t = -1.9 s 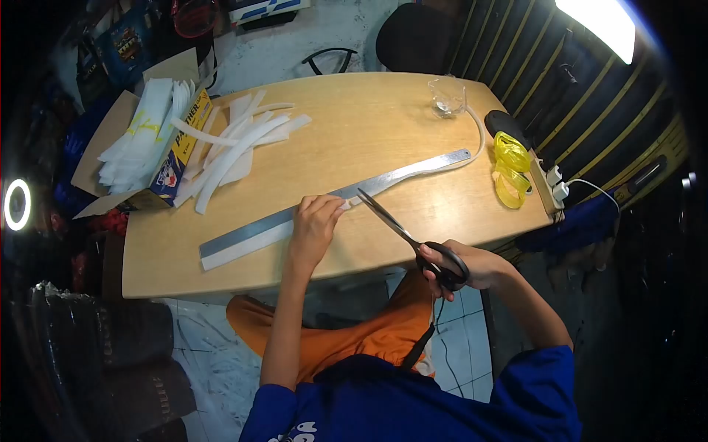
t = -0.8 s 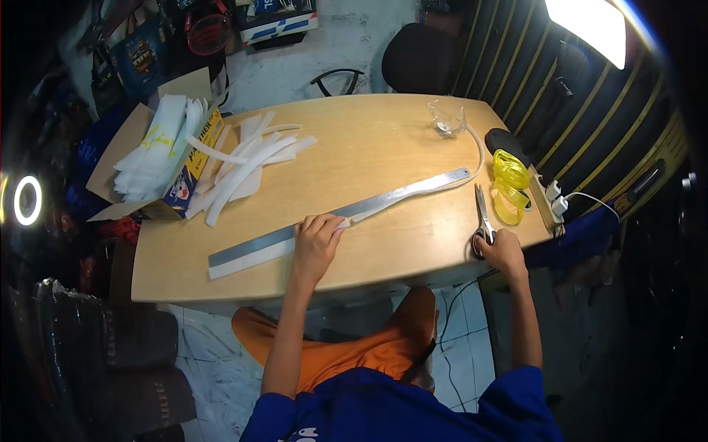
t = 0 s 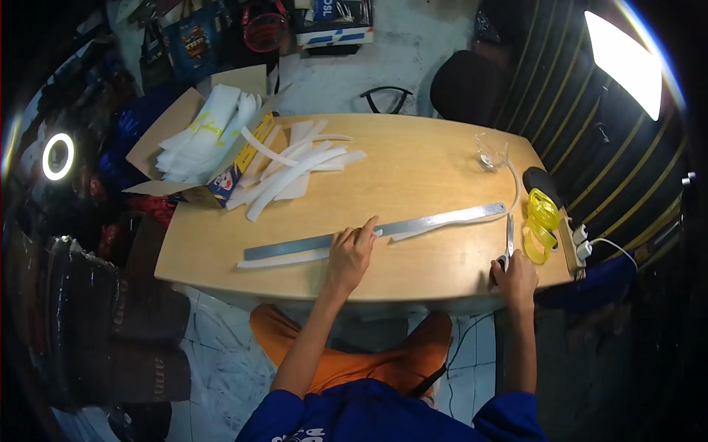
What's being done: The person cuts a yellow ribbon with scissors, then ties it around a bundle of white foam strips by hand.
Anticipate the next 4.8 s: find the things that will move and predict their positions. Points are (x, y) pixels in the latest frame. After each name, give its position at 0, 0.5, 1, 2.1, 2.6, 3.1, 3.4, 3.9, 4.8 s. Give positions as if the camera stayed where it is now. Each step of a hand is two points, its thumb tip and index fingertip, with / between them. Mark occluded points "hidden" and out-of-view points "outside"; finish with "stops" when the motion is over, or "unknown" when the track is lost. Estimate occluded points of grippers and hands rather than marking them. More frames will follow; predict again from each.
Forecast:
bundle of white foam strips: (288, 171) (288, 171) (288, 171) (297, 154) (308, 110) (341, 241) (334, 262) (327, 272) (347, 269)
narrow white foam strip: (312, 255) (372, 256) (384, 240) (390, 238) (409, 247) (375, 262) (348, 285) hidden hidden
left hand: (376, 237)/(374, 222) (393, 214)/(382, 189) (381, 186)/(376, 173) (316, 160)/(303, 143) (307, 74)/(329, 94) (324, 218)/(361, 233) (326, 235)/(357, 243) (339, 264)/(348, 259) (370, 291)/(369, 276)
right hand: (497, 267)/(511, 264) (371, 267)/(371, 254) (382, 238)/(376, 238) (394, 224)/(392, 229) (404, 227)/(401, 225) (372, 247)/(380, 232) (341, 269)/(349, 244) (351, 280)/(352, 256) (345, 256)/(350, 238)

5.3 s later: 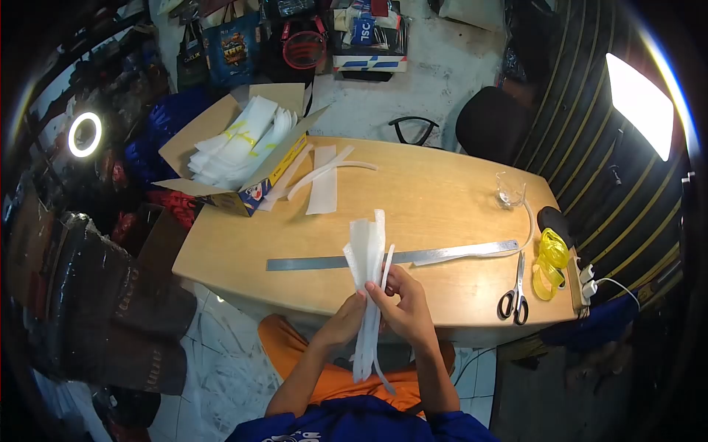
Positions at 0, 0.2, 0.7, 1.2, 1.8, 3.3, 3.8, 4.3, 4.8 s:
bundle of white foam strips: (368, 293) (368, 295) (366, 303) (364, 308) (367, 312) (370, 311) (369, 311) (376, 309) (370, 308)
left hand: (360, 290)/(386, 295) (354, 284)/(385, 301) (354, 290)/(386, 311) (357, 288)/(382, 314) (377, 320)/(383, 329) (357, 287)/(389, 315) (350, 292)/(386, 328) (360, 290)/(385, 299) (380, 324)/(385, 318)
right hand: (371, 284)/(374, 268) (369, 289)/(372, 276) (373, 294)/(367, 283) (373, 291)/(383, 279) (382, 277)/(385, 273) (381, 286)/(390, 262) (376, 290)/(372, 266) (370, 291)/(371, 282) (370, 274)/(369, 276)

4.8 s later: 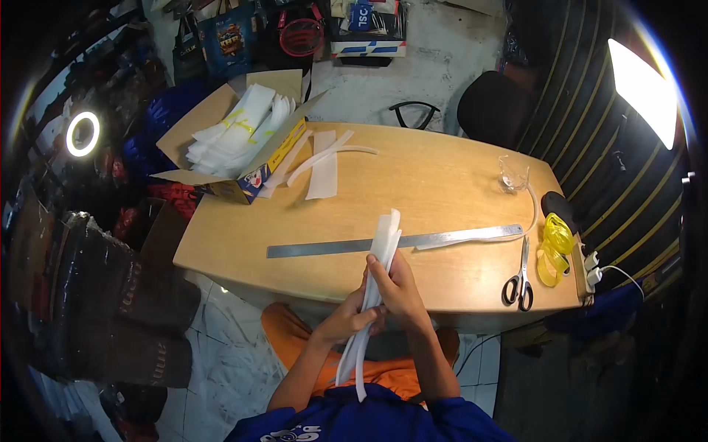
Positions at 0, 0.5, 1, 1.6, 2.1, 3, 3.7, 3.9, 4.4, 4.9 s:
bundle of white foam strips: (372, 294) (285, 302) (239, 326) (265, 307) (290, 278) (294, 275) (298, 283) (301, 285) (297, 230) (344, 205)
wide white foam sheet: (324, 166) (324, 166) (330, 171) (396, 235) (313, 284) (326, 268) (294, 267) (297, 269) (388, 222) (497, 264)
left hand: (382, 310)/(387, 304) (296, 307)/(302, 306) (248, 326)/(251, 322) (261, 297)/(280, 298) (282, 273)/(314, 266) (293, 275)/(314, 271) (301, 280)/(317, 274) (298, 280)/(314, 274) (302, 243)/(298, 246) (366, 218)/(359, 201)
right hand: (371, 258)/(370, 260) (320, 210)/(332, 207) (329, 188)/(345, 182) (413, 231)/(416, 241) (341, 310)/(341, 319) (338, 311)/(344, 294) (315, 325)/(322, 301) (307, 322)/(320, 298) (397, 245)/(396, 241) (500, 298)/(489, 291)

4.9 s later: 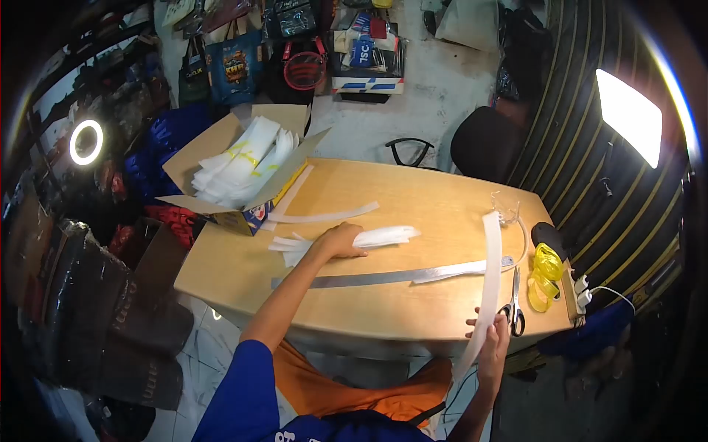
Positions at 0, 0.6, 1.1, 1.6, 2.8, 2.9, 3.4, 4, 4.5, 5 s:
bundle of white foam strips: (345, 241) (322, 203) (296, 204) (304, 212) (326, 297) (327, 298) (313, 305) (315, 309) (322, 310) (322, 309)
wide white foam sheet: (490, 294) (490, 315) (482, 318) (472, 318) (403, 255) stops
left hand: (366, 253)/(360, 237) (347, 213)/(340, 190) (324, 204)/(305, 191) (324, 216)/(316, 204) (331, 293)/(345, 293) (333, 296)/(346, 294) (302, 291)/(326, 291) (293, 295)/(330, 290) (305, 295)/(328, 289) (302, 298)/(327, 293)
right hand: (494, 324)/(483, 319) (498, 342)/(489, 333) (488, 343)/(489, 332) (479, 340)/(473, 334) (346, 310)/(352, 293) (344, 317)/(353, 297) (350, 332)/(344, 325) (347, 337)/(339, 334) (345, 337)/(339, 335) (343, 336)/(344, 332)

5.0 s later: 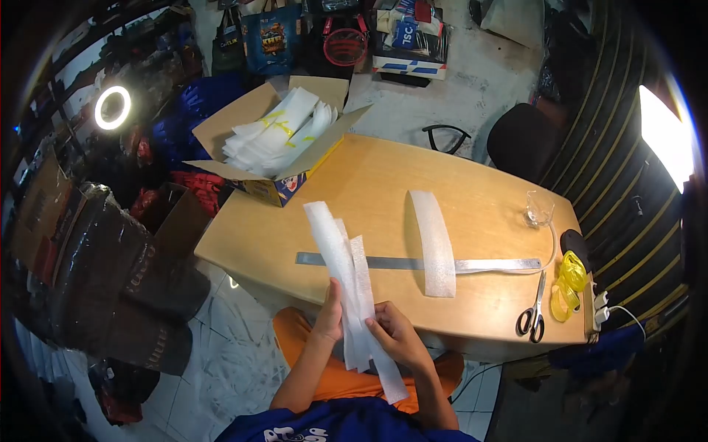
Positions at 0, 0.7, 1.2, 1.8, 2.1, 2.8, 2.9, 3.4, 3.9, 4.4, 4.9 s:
bundle of white foam strips: (348, 290) (347, 288) (361, 298) (362, 304) (375, 305) (383, 307) (383, 306) (385, 307) (386, 309) (387, 309) (381, 310)
left hand: (329, 276)/(355, 274) (343, 273)/(360, 270) (354, 289)/(373, 290) (371, 305)/(380, 300) (390, 318)/(389, 303) (398, 323)/(394, 312) (397, 323)/(393, 311) (398, 324)/(395, 309) (398, 324)/(395, 310) (397, 327)/(397, 306) (391, 323)/(392, 308)
right hand: (368, 320)/(369, 317) (370, 323)/(378, 315) (377, 306)/(379, 298) (373, 317)/(387, 296) (371, 305)/(381, 283) (387, 289)/(394, 271) (387, 288)/(395, 271) (391, 283)/(401, 265) (397, 285)/(421, 263) (389, 285)/(407, 263) (383, 292)/(389, 275)

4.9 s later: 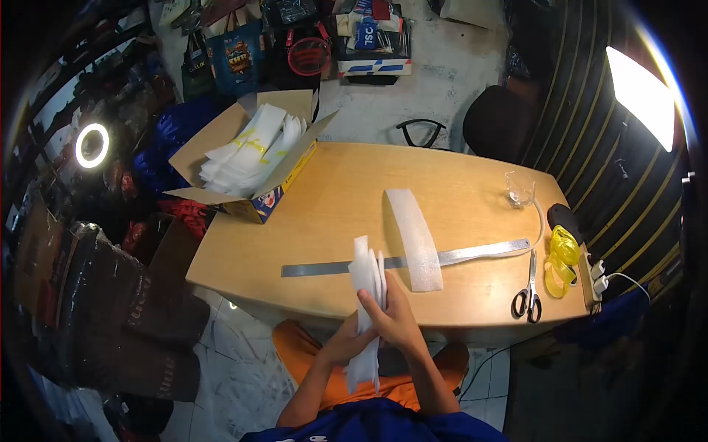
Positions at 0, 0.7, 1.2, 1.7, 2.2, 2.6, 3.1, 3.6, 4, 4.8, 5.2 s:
bundle of white foam strips: (366, 312) (348, 301) (345, 300) (347, 300) (333, 308) (332, 295) (323, 298) (343, 300) (342, 304) (332, 297) (378, 185)
wide white foam sheet: (417, 239) (417, 239) (417, 239) (417, 239) (412, 234) (355, 282) (345, 303) (349, 299) (341, 301) (336, 295) (386, 182)
left hand: (380, 323)/(379, 308) (342, 295)/(360, 281) (354, 300)/(356, 278) (359, 299)/(359, 283) (336, 292)/(344, 285) (330, 282)/(347, 277) (327, 295)/(342, 282) (338, 292)/(355, 283) (351, 304)/(364, 288) (347, 299)/(358, 302) (386, 197)/(378, 169)
right hand: (363, 294)/(369, 277) (349, 348)/(366, 306) (352, 342)/(366, 307) (349, 349)/(360, 324) (413, 240)/(429, 239) (386, 303)/(376, 297) (366, 327)/(365, 307) (360, 328)/(361, 293) (362, 332)/(355, 299) (412, 322)/(418, 301) (533, 310)/(544, 302)

